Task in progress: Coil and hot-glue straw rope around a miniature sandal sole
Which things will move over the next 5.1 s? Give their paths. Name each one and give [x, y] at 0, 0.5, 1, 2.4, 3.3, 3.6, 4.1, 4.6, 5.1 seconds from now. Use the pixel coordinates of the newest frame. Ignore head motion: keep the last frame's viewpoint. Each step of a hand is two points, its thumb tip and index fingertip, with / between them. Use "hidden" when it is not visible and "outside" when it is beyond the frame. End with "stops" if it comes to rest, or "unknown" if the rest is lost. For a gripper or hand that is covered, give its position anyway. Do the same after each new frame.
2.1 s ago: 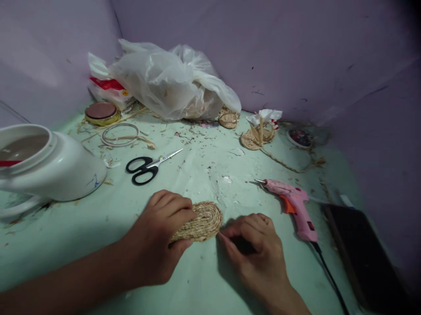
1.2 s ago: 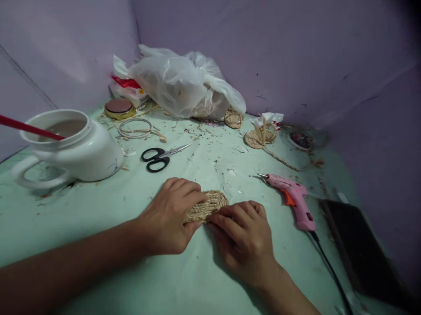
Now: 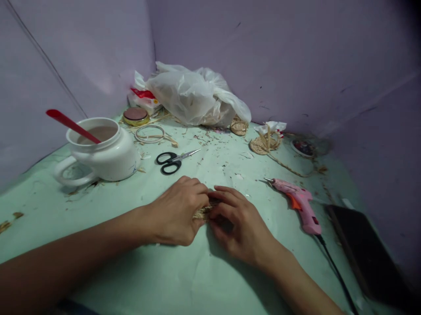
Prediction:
coiled straw sandal sole: [203, 210] [204, 208] [204, 206] [213, 201] [209, 199] stops
left hand: [204, 219]/[208, 215] [205, 217]/[204, 217] [203, 220]/[209, 212] [203, 217]/[203, 216] [201, 214]/[203, 211] [201, 213]/[204, 211] [204, 213]/[203, 210] [203, 212]/[202, 211] [204, 211]/[202, 208]
right hand: [216, 223]/[208, 221] [215, 222]/[203, 220] [213, 220]/[203, 214] [213, 220]/[207, 218] [211, 215]/[204, 210] [210, 214]/[205, 217] [212, 216]/[205, 218] [213, 215]/[206, 218] [214, 217]/[204, 214]

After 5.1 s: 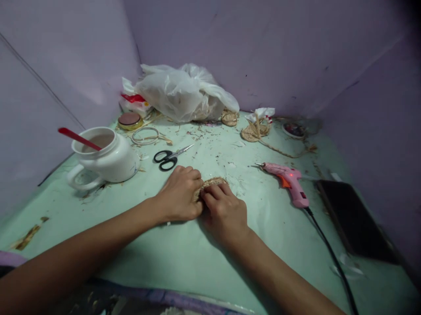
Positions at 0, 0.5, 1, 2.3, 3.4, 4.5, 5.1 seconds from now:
coiled straw sandal sole: [206, 186] [205, 194] [210, 215] [224, 201] [223, 204] [208, 218] [214, 218]
left hand: [201, 198]/[199, 196] [191, 185]/[191, 184] [210, 197]/[204, 204] [220, 199]/[217, 199] [222, 205]/[222, 205] [213, 215]/[215, 217] [211, 206]/[212, 203]
right hand: [210, 202]/[201, 201] [244, 189]/[244, 180] [233, 188]/[236, 180] [245, 179]/[244, 180] [248, 177]/[243, 179] [231, 202]/[230, 193] [230, 203]/[223, 187]

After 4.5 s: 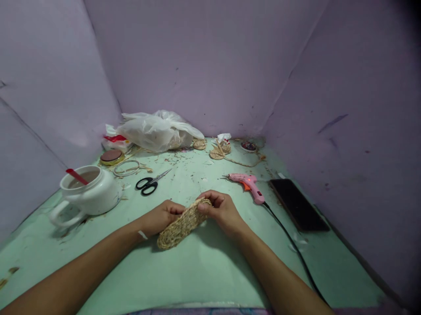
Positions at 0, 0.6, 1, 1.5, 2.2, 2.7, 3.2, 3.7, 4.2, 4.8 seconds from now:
coiled straw sandal sole: [184, 224] [188, 222] [188, 222] [182, 233] [184, 242] [186, 232] [171, 217] [171, 213] [183, 226] [208, 218]
left hand: [189, 221]/[192, 225] [185, 213]/[186, 210] [182, 213]/[185, 218] [188, 214]/[185, 218] [188, 213]/[186, 219] [195, 212]/[197, 217] [181, 205]/[181, 204] [181, 204]/[180, 199] [196, 216]/[198, 230] [148, 186]/[152, 183]
right hand: [198, 205]/[199, 200] [197, 206]/[194, 197] [195, 206]/[192, 201] [194, 214]/[191, 211] [190, 214]/[187, 196] [197, 213]/[197, 190] [240, 179]/[246, 171] [233, 181]/[238, 175] [195, 213]/[192, 207] [211, 196]/[207, 196]

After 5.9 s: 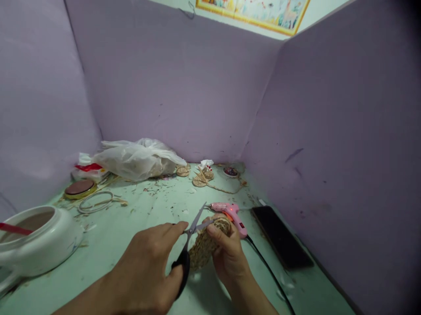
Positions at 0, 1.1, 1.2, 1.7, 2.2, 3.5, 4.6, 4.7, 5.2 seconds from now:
coiled straw sandal sole: [206, 245] [197, 255] [195, 257] [195, 254] [188, 253] [177, 257] [154, 240] stops
black-handled scissors: [189, 236] [185, 248] [185, 248] [183, 238] [143, 213] [137, 216] stops
left hand: [177, 262]/[194, 231] [168, 277]/[186, 262] [168, 275]/[185, 261] [168, 257]/[177, 261] [141, 225]/[142, 227] [191, 254]/[192, 249] [161, 236]/[165, 225] [161, 233]/[164, 222] [164, 233]/[165, 227]
right hand: [209, 226]/[210, 222] [194, 241]/[199, 239] [192, 242]/[197, 241] [197, 235]/[200, 234] [201, 234]/[200, 229] [193, 229]/[194, 232] [223, 221]/[225, 223] [219, 224]/[217, 221] [217, 236]/[215, 235]

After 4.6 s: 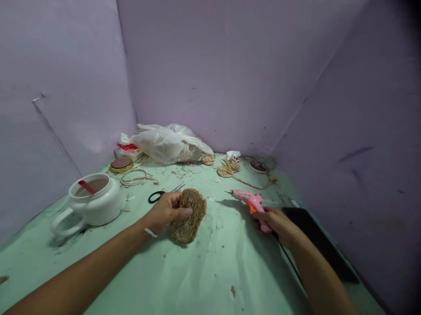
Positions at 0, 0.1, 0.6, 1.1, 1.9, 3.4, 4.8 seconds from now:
pink hot glue gun: [254, 203] [256, 202] [261, 210] [254, 213] [252, 214] [259, 218] [257, 218]
left hand: [197, 215]/[197, 206] [196, 212]/[196, 203] [197, 213]/[195, 208] [197, 214]/[197, 209] [197, 216]/[198, 210] [192, 211]/[191, 213] [194, 212]/[192, 211]
right hand: [252, 213]/[254, 216] [249, 215]/[246, 212] [250, 226]/[245, 225] [245, 228]/[246, 230] [243, 229]/[248, 232] [255, 230]/[251, 238] [251, 230]/[257, 245]

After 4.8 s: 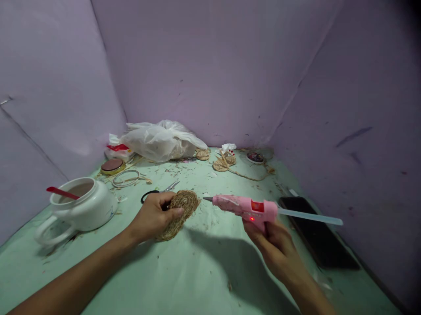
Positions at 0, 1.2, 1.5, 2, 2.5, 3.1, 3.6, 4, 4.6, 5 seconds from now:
coiled straw sandal sole: [178, 214] [178, 211] [178, 210] [171, 229] [177, 229] [142, 211] [156, 222] [185, 235] [190, 237] [198, 236]
pink hot glue gun: [250, 212] [249, 212] [246, 213] [250, 189] [246, 191] [242, 193] stops
short thin straw strand: [143, 179] [143, 179] [143, 179] [143, 179] [143, 179] [137, 178] [182, 172] [220, 185] [215, 188] [218, 192]
right hand: [244, 224]/[251, 240] [246, 224]/[258, 243] [243, 224]/[253, 242] [245, 195]/[251, 205] unknown

